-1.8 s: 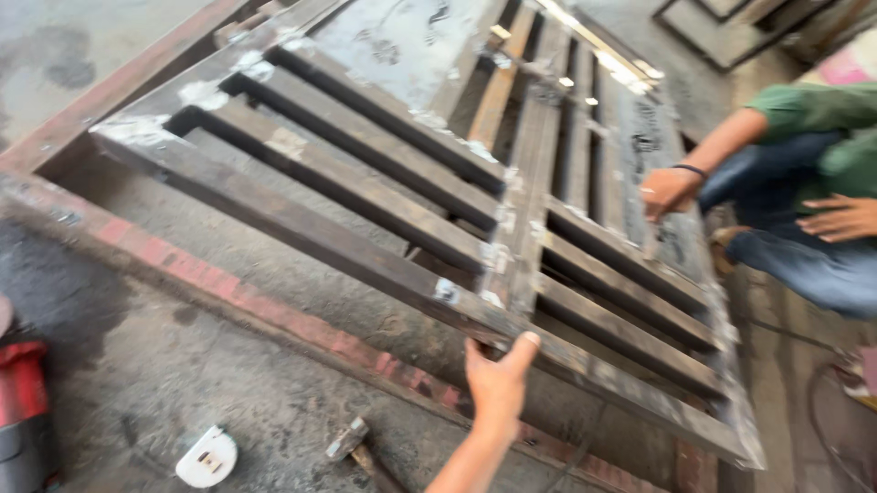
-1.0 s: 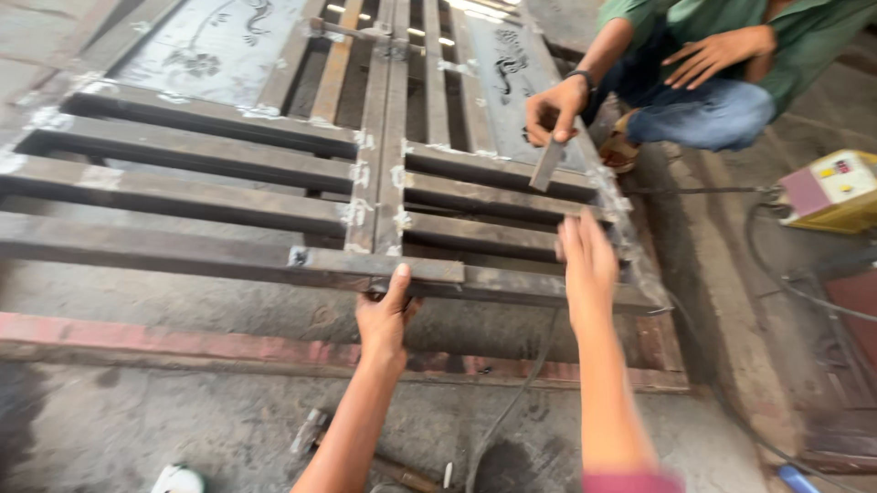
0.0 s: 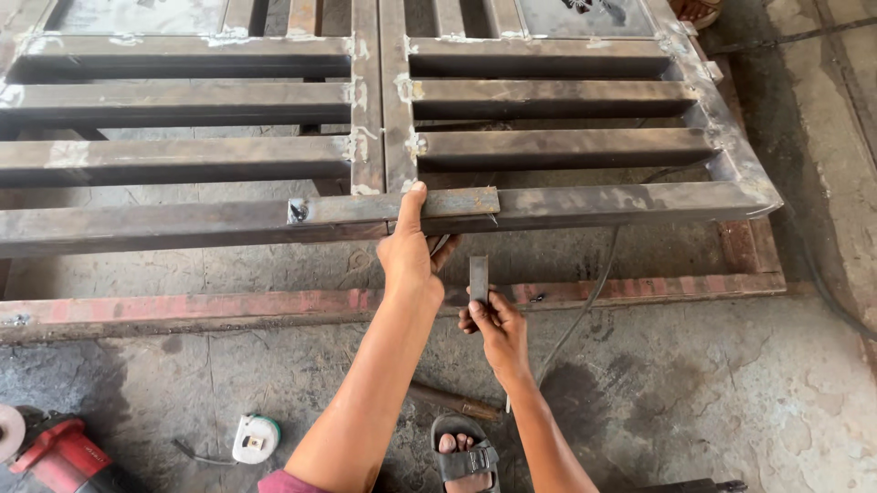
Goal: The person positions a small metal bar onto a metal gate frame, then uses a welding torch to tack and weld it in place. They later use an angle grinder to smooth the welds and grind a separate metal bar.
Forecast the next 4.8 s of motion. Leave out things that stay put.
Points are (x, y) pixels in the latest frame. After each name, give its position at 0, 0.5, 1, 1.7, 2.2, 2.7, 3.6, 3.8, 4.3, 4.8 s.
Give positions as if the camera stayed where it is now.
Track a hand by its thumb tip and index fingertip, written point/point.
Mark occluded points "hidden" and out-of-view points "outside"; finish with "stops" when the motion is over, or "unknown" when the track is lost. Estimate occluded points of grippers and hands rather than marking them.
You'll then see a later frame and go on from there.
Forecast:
small flat metal bar: (478, 281) (477, 253) (480, 241) (458, 339) (470, 348) stops
left hand: (420, 187)/(431, 204) (414, 190)/(428, 210) (457, 253)/(432, 227) (418, 223)/(434, 175) (425, 220)/(442, 173) (421, 225)/(447, 166) (421, 223)/(449, 162) (423, 225)/(449, 162) (428, 216)/(450, 162) (430, 207)/(448, 156)
right hand: (471, 298)/(466, 286) (461, 254)/(465, 248) (477, 226)/(477, 235) (452, 331)/(457, 331) (514, 239)/(514, 150) (500, 235)/(477, 160) (487, 229)/(515, 163) (486, 229)/(512, 158) (489, 221)/(510, 148) (494, 203)/(519, 135)

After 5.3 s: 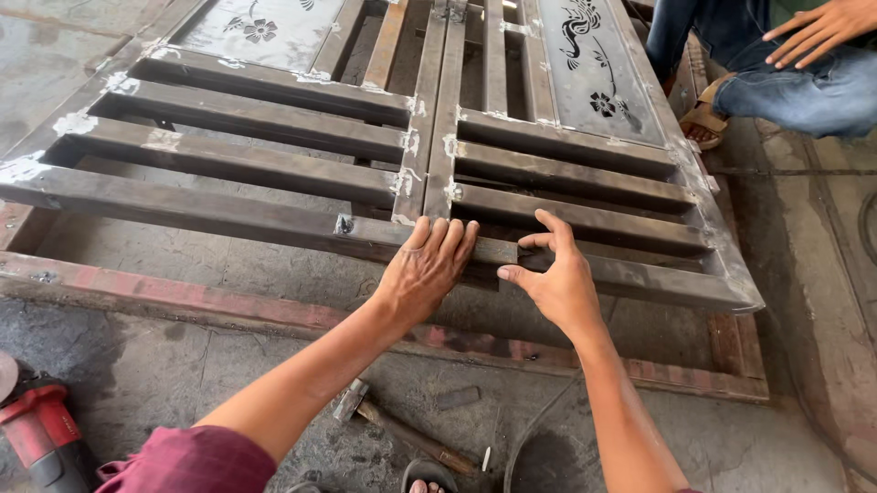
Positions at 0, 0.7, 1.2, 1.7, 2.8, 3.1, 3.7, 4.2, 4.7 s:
left hand: (443, 264)/(471, 217) (451, 258)/(461, 223) (466, 254)/(468, 225) (467, 254)/(466, 225) (471, 310)/(460, 289) (474, 290)/(472, 270) (463, 241)/(473, 259) (463, 249)/(466, 259) (463, 258)/(469, 273)
right hand: (500, 271)/(541, 211) (504, 277)/(542, 210) (513, 277)/(517, 228) (512, 270)/(515, 228) (490, 285)/(494, 219) (507, 263)/(509, 237) (503, 277)/(509, 242) (505, 311)/(510, 294) (500, 285)/(501, 273)

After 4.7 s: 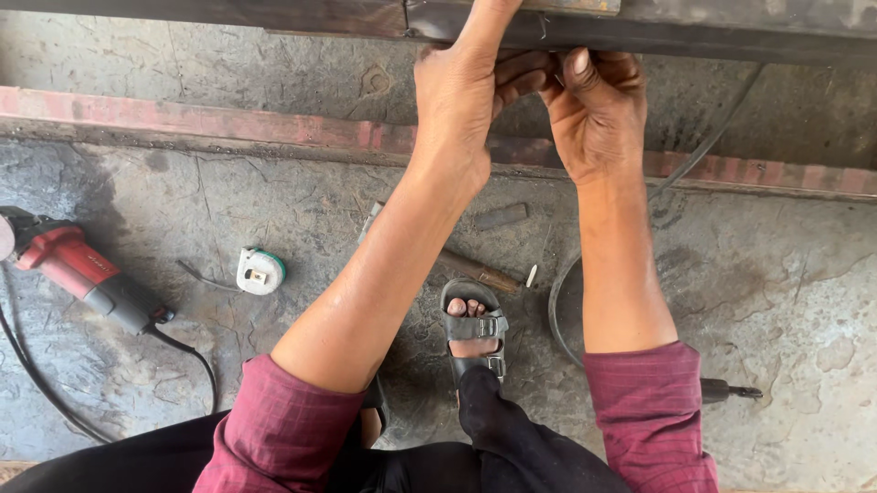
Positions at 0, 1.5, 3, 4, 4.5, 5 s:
small flat metal bar: (499, 216) (496, 223) (569, 27) (555, 21) stops
left hand: outside/(521, 24) outside/(516, 40) (561, 76)/(526, 33) (558, 55)/(524, 35) (561, 57)/(528, 39) (553, 55)/(504, 23)
right hand: (578, 43)/(582, 18) (500, 212)/(496, 193) (557, 64)/(614, 44) (546, 71)/(576, 65) stops

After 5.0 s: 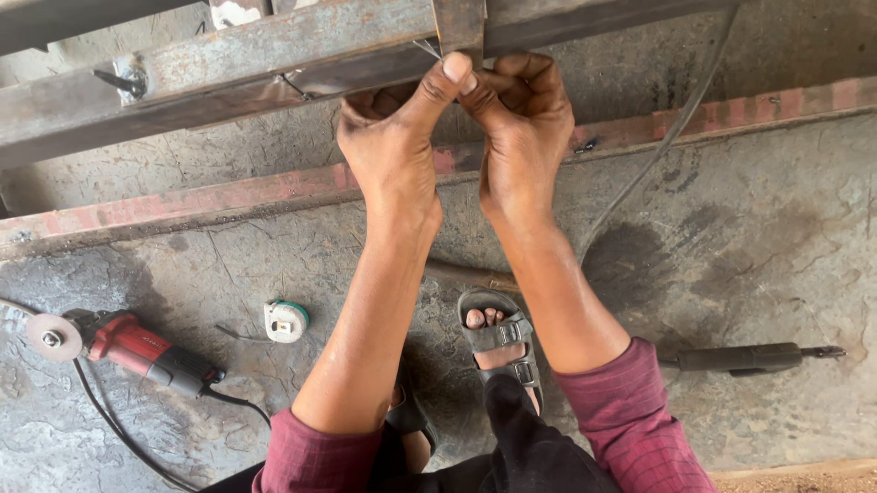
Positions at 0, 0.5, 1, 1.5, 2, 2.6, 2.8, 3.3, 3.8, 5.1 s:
small flat metal bar: (460, 30) (451, 19) outside (445, 19) (439, 36) (441, 47) (437, 44) (433, 52) (430, 52) (425, 34)
black welding electrode holder: (747, 357) (754, 369) (780, 364) (666, 259) (598, 196) (589, 208) (539, 229) (515, 222) (511, 222) (504, 209)
left hand: (457, 70)/(412, 48) (453, 63)/(381, 40) (450, 60)/(370, 42) (451, 61)/(377, 41) (447, 75)/(382, 54) (444, 77)/(383, 61) (443, 75)/(380, 55) (442, 84)/(379, 62) (438, 85)/(377, 62) (431, 67)/(371, 49)
right hand: (469, 81)/(499, 67) (662, 322)/(750, 338) (742, 333)/(760, 336) (601, 271)/(640, 245) (538, 202)/(558, 200) (529, 213)/(544, 210) (492, 249)/(503, 234) (471, 247)/(486, 228) (467, 250)/(480, 231) (459, 239)/(472, 220)

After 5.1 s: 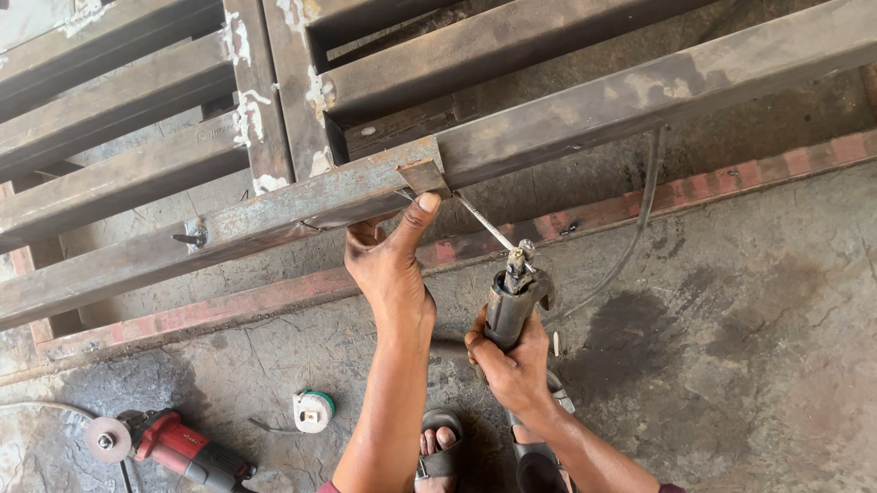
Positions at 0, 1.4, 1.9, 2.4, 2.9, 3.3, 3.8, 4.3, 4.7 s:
small flat metal bar: (425, 178) (420, 195) (418, 196) (417, 194) (428, 189) (441, 182) (430, 193) stops
black welding electrode holder: (511, 307) (649, 344) (671, 353) (598, 343) (705, 335) (660, 374) stops
left hand: (431, 206)/(383, 190) (419, 225)/(390, 208) (421, 225)/(397, 211) (423, 225)/(403, 221) (429, 222)/(398, 210) (435, 215)/(395, 207) (436, 219)/(406, 206) (434, 223)/(408, 210) (433, 225)/(412, 215)
right hand: (474, 336)/(484, 317) (607, 343)/(628, 331) (628, 352)/(650, 341) (556, 358)/(575, 333) (659, 331)/(717, 332) (676, 291)/(720, 264) (460, 193)/(462, 172) (460, 189)/(470, 176) (455, 191)/(465, 180)

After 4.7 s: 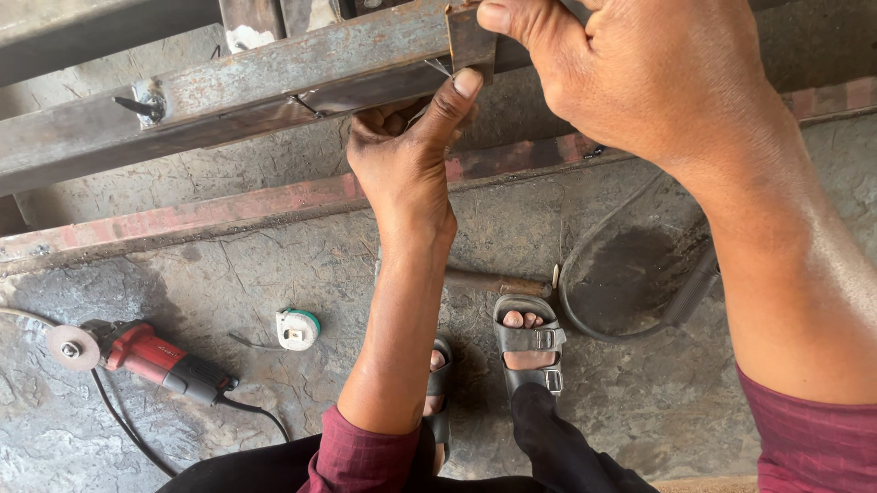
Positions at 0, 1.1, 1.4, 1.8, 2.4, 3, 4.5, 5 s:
small flat metal bar: (471, 38) (468, 40) (460, 41) (465, 37) (446, 43) (441, 50) (438, 58) (438, 59)
black welding electrode holder: (695, 283) (695, 283) (695, 283) (729, 268) (660, 248) (550, 232) (568, 218) (548, 225)
left hand: (471, 84)/(439, 77) (458, 90)/(399, 83) (459, 92)/(401, 76) (459, 90)/(398, 75) (450, 93)/(389, 70) (449, 94)/(392, 74) (443, 95)/(389, 78) (447, 92)/(388, 62)
right hand: (518, 22)/(526, 15) (727, 197)/(764, 183) (687, 295)/(732, 312) (686, 264)/(717, 251) (587, 264)/(594, 237) (476, 265)/(488, 245) (491, 264)/(494, 245) (478, 259)/(486, 245)

